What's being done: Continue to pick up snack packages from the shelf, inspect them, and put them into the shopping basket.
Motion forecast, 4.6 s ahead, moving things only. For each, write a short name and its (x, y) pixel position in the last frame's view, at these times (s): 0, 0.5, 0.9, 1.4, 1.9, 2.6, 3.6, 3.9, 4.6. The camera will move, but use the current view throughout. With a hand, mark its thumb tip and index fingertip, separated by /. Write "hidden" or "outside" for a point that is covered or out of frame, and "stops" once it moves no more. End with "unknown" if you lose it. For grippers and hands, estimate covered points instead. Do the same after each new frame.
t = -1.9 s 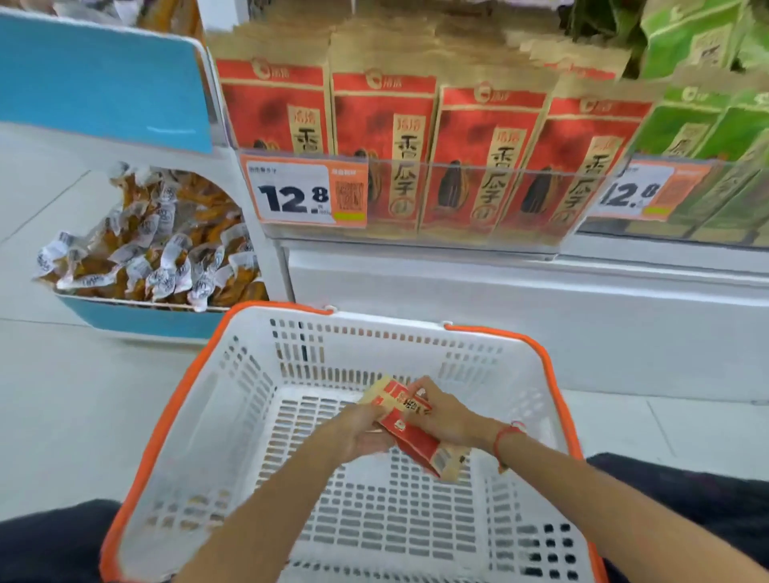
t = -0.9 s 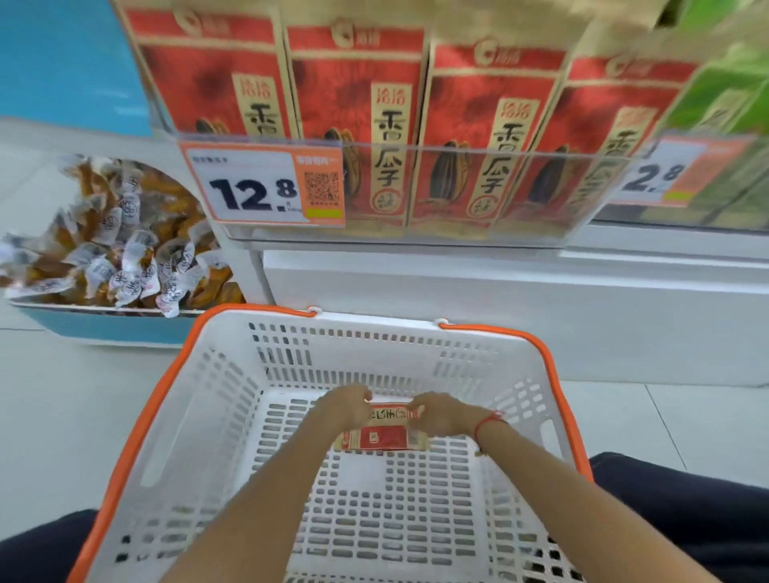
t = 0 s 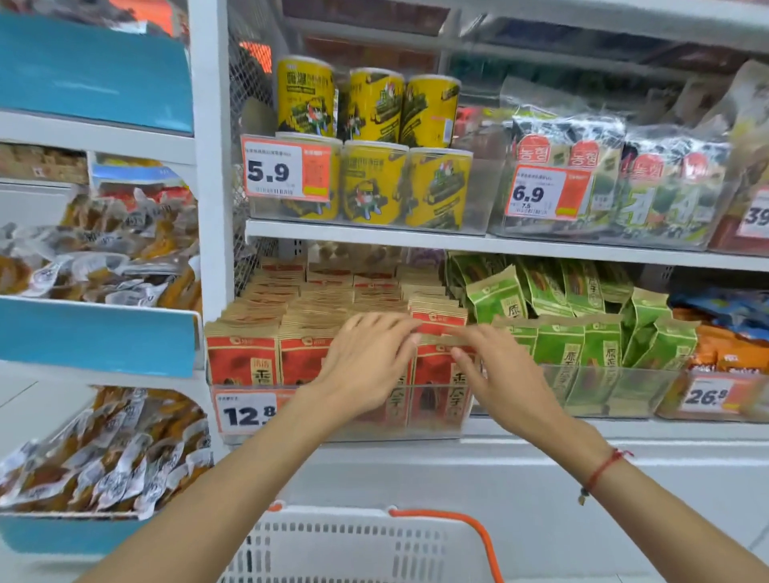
red and tan sunflower seed packet: (439, 321) (439, 330) (442, 325) (445, 300) (420, 238) (336, 418) (350, 432) (346, 432) (323, 431)
left hand: (422, 330)/(428, 309) (433, 336)/(430, 331) (442, 326)/(434, 327) (438, 333)/(429, 314) (411, 256)/(409, 230) (322, 409)/(336, 399) (327, 437)/(345, 429) (322, 432)/(315, 414) (323, 422)/(346, 396)
right hand: (449, 347)/(443, 331) (441, 315)/(447, 298) (441, 312)/(442, 311) (455, 272)/(457, 278) (440, 203)/(441, 199) (336, 427)/(340, 382) (369, 492)/(350, 406) (369, 498)/(351, 414) (326, 480)/(334, 379)

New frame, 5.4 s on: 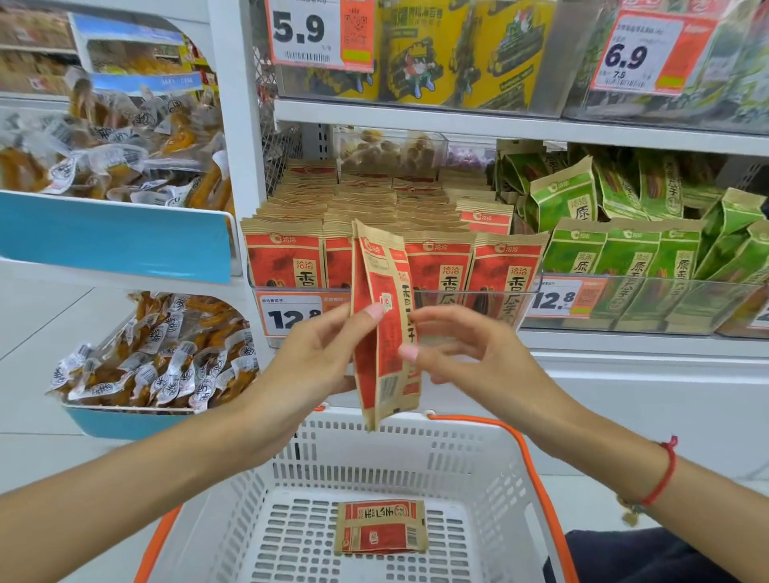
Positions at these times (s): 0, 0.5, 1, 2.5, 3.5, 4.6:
red and tan sunflower seed packet: (387, 325) (408, 294) (399, 304) (504, 221) (506, 228) (502, 221)
red and tan sunflower seed packet: (484, 220) (484, 220) (484, 220) hidden hidden (491, 206)
left hand: (382, 306)/(411, 306) (382, 318)/(375, 262) (375, 317)/(381, 290) (500, 199)/(502, 195) (498, 228)/(488, 231) (490, 216)/(482, 222)
right hand: (403, 350)/(405, 317) (437, 310)/(390, 303) (433, 317)/(405, 307) (513, 220)/(507, 210) (515, 229)/(499, 236) (500, 203)/(501, 202)

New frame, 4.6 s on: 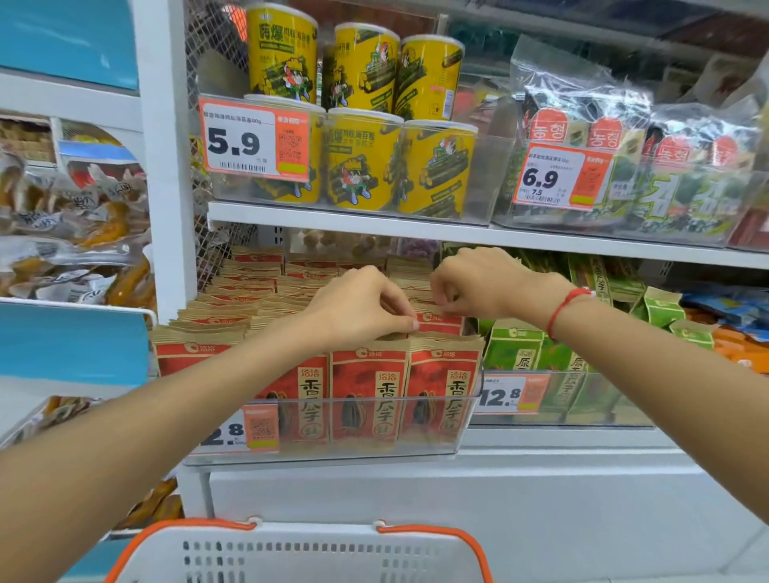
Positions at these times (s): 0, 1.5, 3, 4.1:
red and tan sunflower seed packet: (430, 305) (339, 459) (332, 444) (323, 468)
left hand: (426, 320)/(419, 325) (311, 457)/(332, 436) (299, 453)/(323, 429) (315, 448)/(334, 431)
right hand: (439, 302)/(440, 301) (364, 376)/(345, 421) (353, 529)/(338, 428) (311, 496)/(318, 435)

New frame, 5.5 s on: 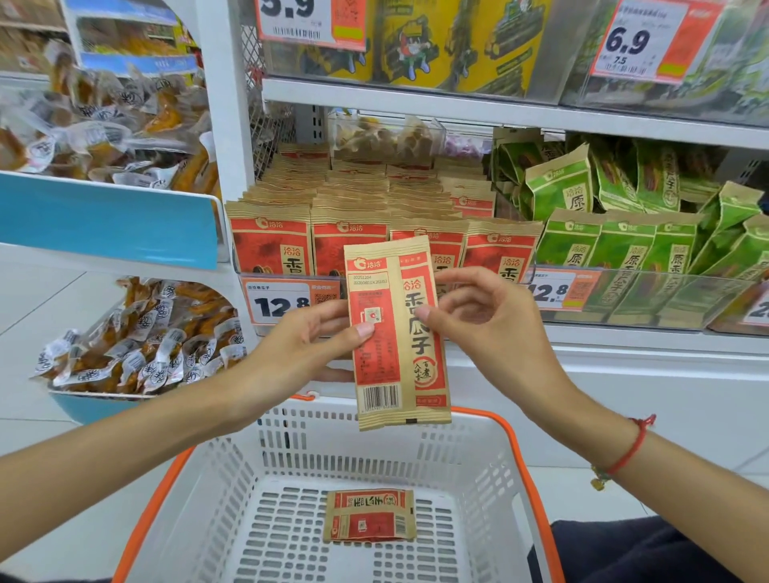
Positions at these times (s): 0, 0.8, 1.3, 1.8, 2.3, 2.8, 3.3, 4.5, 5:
red and tan sunflower seed packet: (398, 333) (401, 301) (398, 292) (523, 68) (530, 133) (487, 206) (490, 215) (481, 228) hidden
red and tan sunflower seed packet: hidden hidden hidden hidden hidden hidden hidden (481, 202) (496, 178)
left hand: (372, 326)/(389, 303) (399, 317)/(397, 314) (370, 281)/(378, 254) (500, 71)/(494, 45) (516, 126)/(506, 111) (481, 180)/(480, 182) (487, 203)/(487, 206) (477, 184)/(475, 183) (492, 150)/(479, 121)
right hand: (414, 308)/(430, 280) (374, 353)/(373, 314) (423, 324)/(392, 302) (539, 81)/(544, 38) (562, 97)/(555, 80) (506, 191)/(505, 205) (509, 205)/(499, 207) (492, 199)/(492, 191) (527, 145)/(527, 140)

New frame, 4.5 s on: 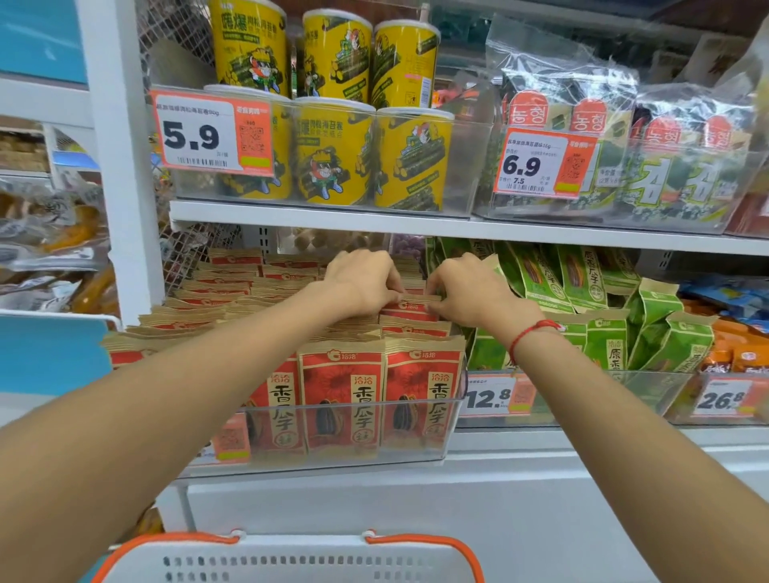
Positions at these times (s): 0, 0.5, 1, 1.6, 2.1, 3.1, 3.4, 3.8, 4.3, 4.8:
red and tan sunflower seed packet: (412, 305) (415, 289) (399, 219) (305, 486) (294, 501) (311, 520) (287, 510) (292, 502) (291, 560) (301, 538)
left hand: (405, 289)/(404, 286) (407, 263)/(395, 234) (378, 206)/(390, 187) (277, 461)/(304, 447) (266, 483)/(297, 464) (281, 498)/(307, 482) (265, 487)/(291, 471) (269, 496)/(254, 465) (295, 557)/(325, 518) (274, 503)/(313, 493)
right hand: (422, 302)/(423, 293) (440, 259)/(441, 253) (418, 213)/(428, 200) (329, 408)/(341, 452) (296, 499)/(311, 445) (332, 439)/(318, 502) (311, 552)/(292, 480) (292, 565)/(284, 479) outside/(279, 464) (301, 502)/(345, 501)

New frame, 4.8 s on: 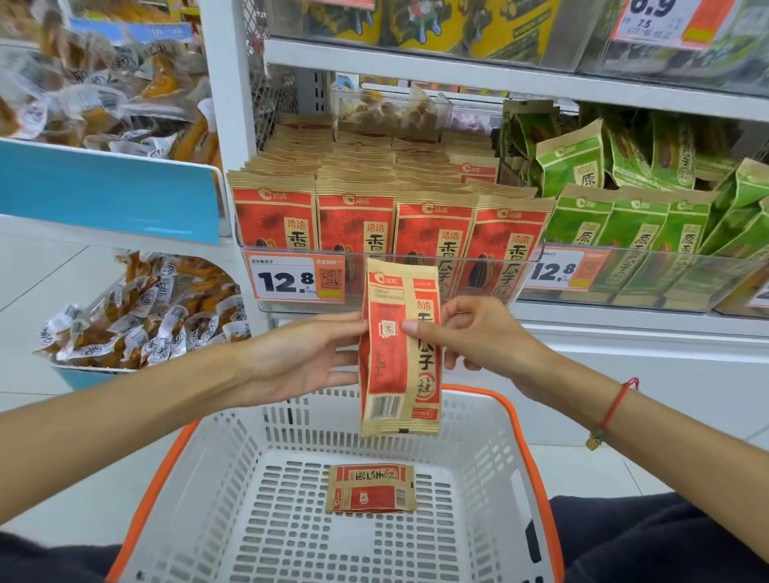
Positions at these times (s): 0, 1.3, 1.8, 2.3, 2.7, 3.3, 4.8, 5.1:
red and tan sunflower seed packet: (401, 349) (384, 311) (426, 320) (428, 292) (563, 58) (514, 145) (490, 193) (490, 193)
left hand: (381, 321)/(409, 319) (383, 318)/(378, 302) (390, 292)/(388, 285) (404, 277)/(413, 245) (535, 53)/(544, 1) (506, 140)/(492, 131) (458, 160)/(460, 162) (455, 161)/(460, 161)
right hand: (403, 322)/(433, 329) (386, 360)/(404, 279) (413, 339)/(394, 295) (460, 311)/(419, 282) (571, 105)/(553, 55) (546, 116)/(549, 122) (482, 164)/(478, 159) (485, 162)/(482, 154)

